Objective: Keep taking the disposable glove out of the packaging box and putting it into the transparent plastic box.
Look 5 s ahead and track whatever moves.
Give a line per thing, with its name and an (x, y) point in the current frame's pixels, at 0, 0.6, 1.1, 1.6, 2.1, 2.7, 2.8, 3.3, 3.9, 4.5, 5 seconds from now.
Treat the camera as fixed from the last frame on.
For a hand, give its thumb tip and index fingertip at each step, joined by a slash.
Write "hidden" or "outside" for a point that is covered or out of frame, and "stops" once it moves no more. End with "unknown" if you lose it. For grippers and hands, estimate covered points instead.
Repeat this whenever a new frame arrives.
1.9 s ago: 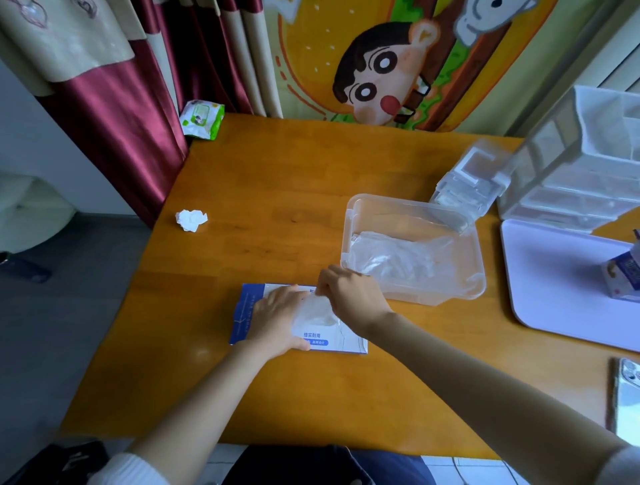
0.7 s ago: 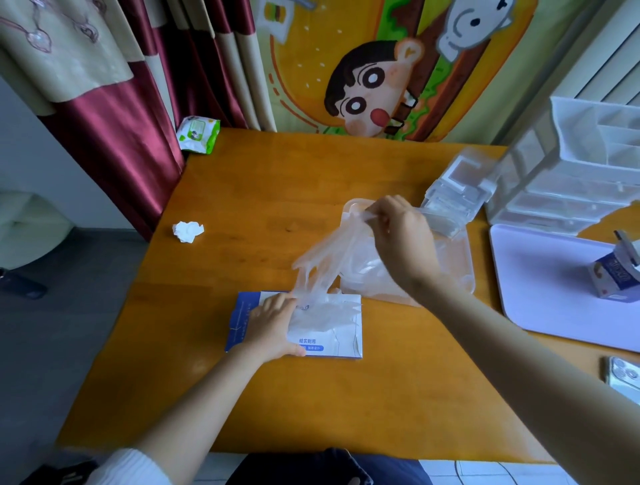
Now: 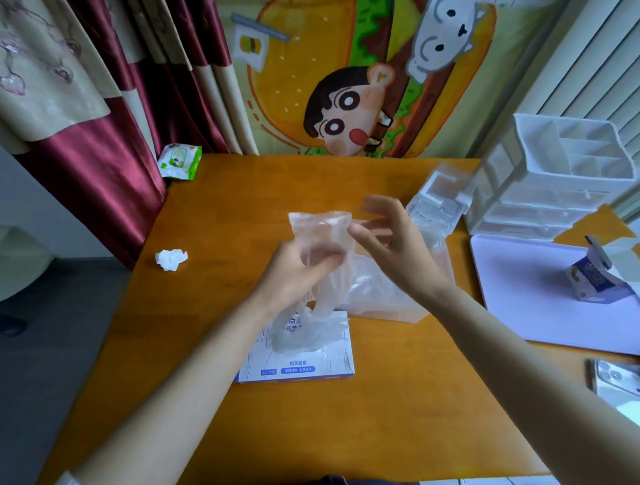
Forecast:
clear disposable glove: (324, 255) (332, 277) (389, 259) (381, 254) (376, 276) (374, 283) (374, 283) (383, 278) stops
clear disposable glove: (305, 332) (305, 332) (305, 332) (305, 332) (305, 332) (305, 332) (305, 332) (305, 332) (306, 329) (315, 332) (321, 326)
left hand: (340, 256)/(346, 253) (336, 244)/(343, 250) (358, 225)/(358, 239) (347, 218)/(341, 224) (345, 250)/(361, 240) (338, 293)/(356, 270) (338, 294)/(356, 267) (355, 261)/(360, 249) (291, 323)/(300, 321) (305, 357)/(297, 312) (317, 340)/(310, 310)
right hand: (345, 228)/(359, 203) (355, 252)/(343, 270) (384, 229)/(389, 239) (396, 238)/(402, 243) (397, 258)/(384, 255) (391, 303)/(387, 261) (396, 295)/(388, 260) (394, 259)/(390, 247) (321, 349)/(317, 342) (335, 294)/(328, 298) (336, 318)/(332, 289)

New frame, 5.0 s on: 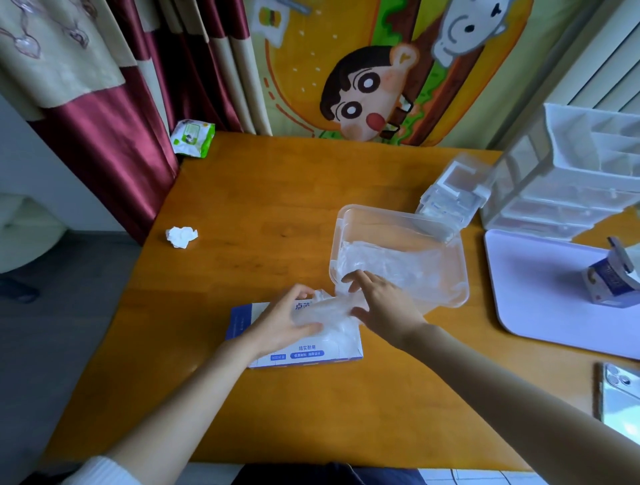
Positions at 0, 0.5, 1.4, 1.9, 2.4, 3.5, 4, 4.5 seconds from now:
clear disposable glove: (328, 312) (324, 302) (337, 292) (364, 263) (364, 265) (391, 254) (386, 278) (381, 277)
left hand: (324, 325)/(318, 295) (319, 299)/(312, 304) (308, 338)/(314, 331) (296, 300)/(314, 279) (350, 237)/(353, 236) (364, 204)/(361, 214) (361, 270)/(373, 259) (352, 284)/(369, 257)
right hand: (344, 305)/(342, 276) (344, 286)/(347, 303) (369, 266)/(358, 275) (395, 213)/(389, 216) (386, 220)/(383, 200) (409, 219)/(422, 222) (391, 249)/(395, 240) (391, 281)/(384, 250)

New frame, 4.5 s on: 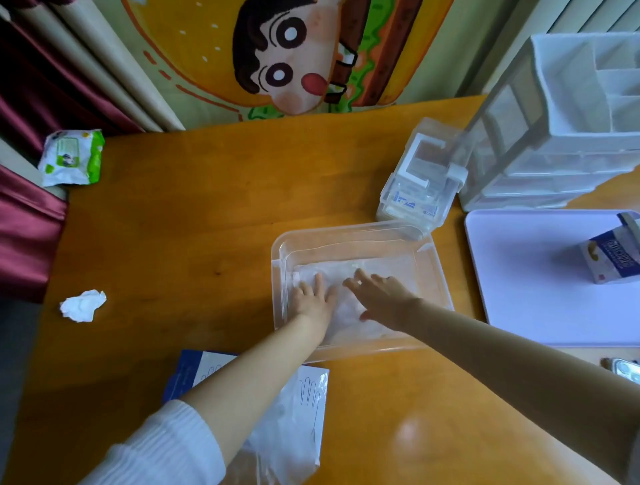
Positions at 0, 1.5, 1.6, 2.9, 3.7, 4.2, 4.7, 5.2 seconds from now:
blue and white glove box: (245, 410) (241, 418) (240, 424) (252, 415) stops
clear disposable glove: (348, 300) (348, 328) (348, 328) hidden hidden hidden hidden hidden
clear disposable glove: (275, 440) (262, 441) (267, 443) (287, 429) (311, 381) (348, 323) (355, 293) (352, 299)
left hand: (313, 318)/(330, 277) (246, 406)/(255, 383) (258, 425)/(253, 382) (320, 429)/(321, 346) (263, 326)/(265, 327) (277, 281)/(280, 284) (310, 278)/(315, 232) (315, 309)/(337, 284)
right hand: (359, 310)/(346, 269) (277, 413)/(284, 404) (289, 400)/(292, 400) (300, 398)/(294, 396) (360, 320)/(356, 330) (378, 275)/(374, 290) (385, 255)/(388, 264) (375, 267)/(372, 257)

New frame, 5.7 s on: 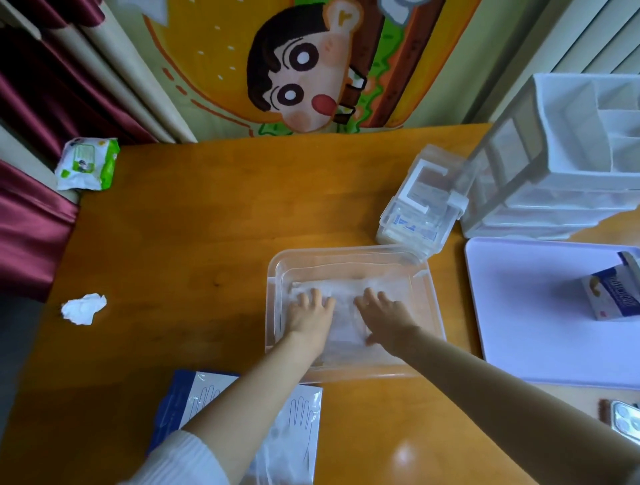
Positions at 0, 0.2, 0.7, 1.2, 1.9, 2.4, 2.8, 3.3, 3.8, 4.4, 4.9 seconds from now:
clear disposable glove: (343, 318) (344, 317) (329, 356) (329, 356) (329, 356) (329, 356) (329, 356) hidden hidden hidden hidden
clear disposable glove: (275, 455) (275, 455) (275, 455) (275, 455) (269, 452) (296, 452) (321, 408) (335, 414) (308, 337) (333, 315) (349, 322)
left hand: (308, 329)/(326, 292) (309, 330)/(328, 285) (314, 312)/(331, 287) (251, 424)/(254, 389) (259, 453)/(256, 391) (255, 456)/(253, 387) (264, 419)/(263, 369) (272, 359)/(286, 361) (246, 306)/(264, 297) (288, 277)/(284, 275) (308, 302)/(335, 292)
right hand: (364, 334)/(357, 291) (370, 338)/(359, 278) (350, 300)/(334, 279) (267, 448)/(291, 390) (305, 440)/(268, 426) (331, 384)/(317, 399) (316, 349)/(332, 376) (302, 353)/(319, 359) (336, 352)/(334, 345) (365, 263)/(361, 271) (369, 279)/(362, 277)

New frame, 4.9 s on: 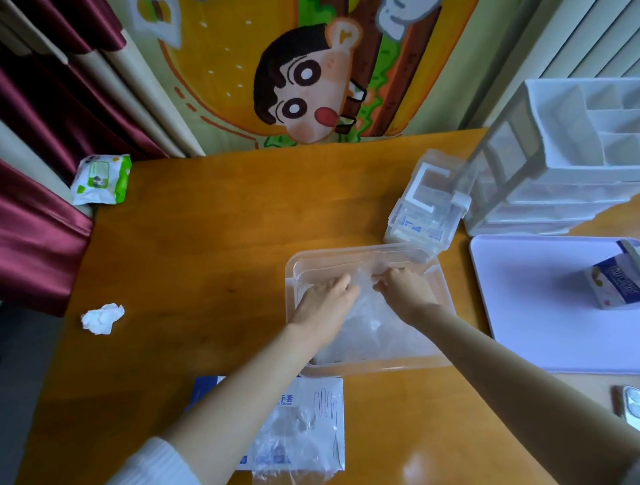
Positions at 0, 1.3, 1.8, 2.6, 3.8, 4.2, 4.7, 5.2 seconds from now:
clear disposable glove: (292, 443) (292, 443) (282, 444) (292, 423) (336, 349) (344, 317) (361, 314) (362, 315)
left hand: (325, 301)/(350, 291) (331, 308)/(342, 286) (243, 409)/(263, 387) (275, 451)/(271, 388) (297, 326)/(304, 338) (290, 293)/(296, 305) (305, 308)/(313, 275) (327, 332)/(339, 300)
right hand: (381, 278)/(373, 277) (369, 288)/(368, 274) (296, 466)/(291, 413) (334, 399)/(312, 396) (374, 389)/(365, 316) (387, 278)/(380, 294) (386, 263)/(393, 270) (381, 282)/(377, 269)

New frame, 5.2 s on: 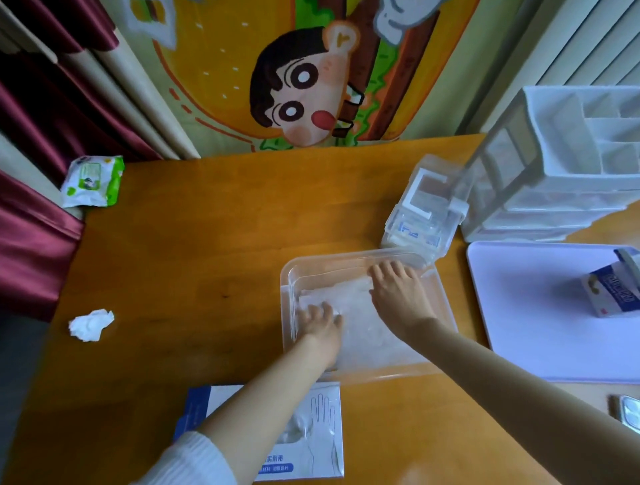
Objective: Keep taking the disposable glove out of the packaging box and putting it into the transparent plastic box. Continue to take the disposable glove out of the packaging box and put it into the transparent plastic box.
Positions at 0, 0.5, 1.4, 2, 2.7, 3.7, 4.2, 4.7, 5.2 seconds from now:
blue and white glove box: (262, 432) (262, 432) (262, 432) (258, 432) (258, 433) (257, 436) (262, 444) stops
clear disposable glove: (358, 322) (355, 321) (357, 357) stops
clear disposable glove: (290, 430) (290, 430) (290, 430) (290, 430) (256, 428) (259, 433) (267, 428) (278, 428) (280, 405)
left hand: (322, 340)/(335, 307) (321, 345)/(332, 300) (289, 342)/(298, 320) (258, 459)/(252, 391) (258, 457)/(250, 391) (257, 449)/(250, 402) (254, 422)/(249, 430) (275, 467)/(290, 426) (274, 469)/(284, 425)
right hand: (378, 289)/(374, 275) (373, 339)/(368, 281) (330, 398)/(308, 392) (282, 424)/(281, 398) (268, 415)/(262, 404) (269, 413)/(278, 412) (284, 404)/(286, 415) (286, 401)/(296, 425) (316, 332)/(303, 349)

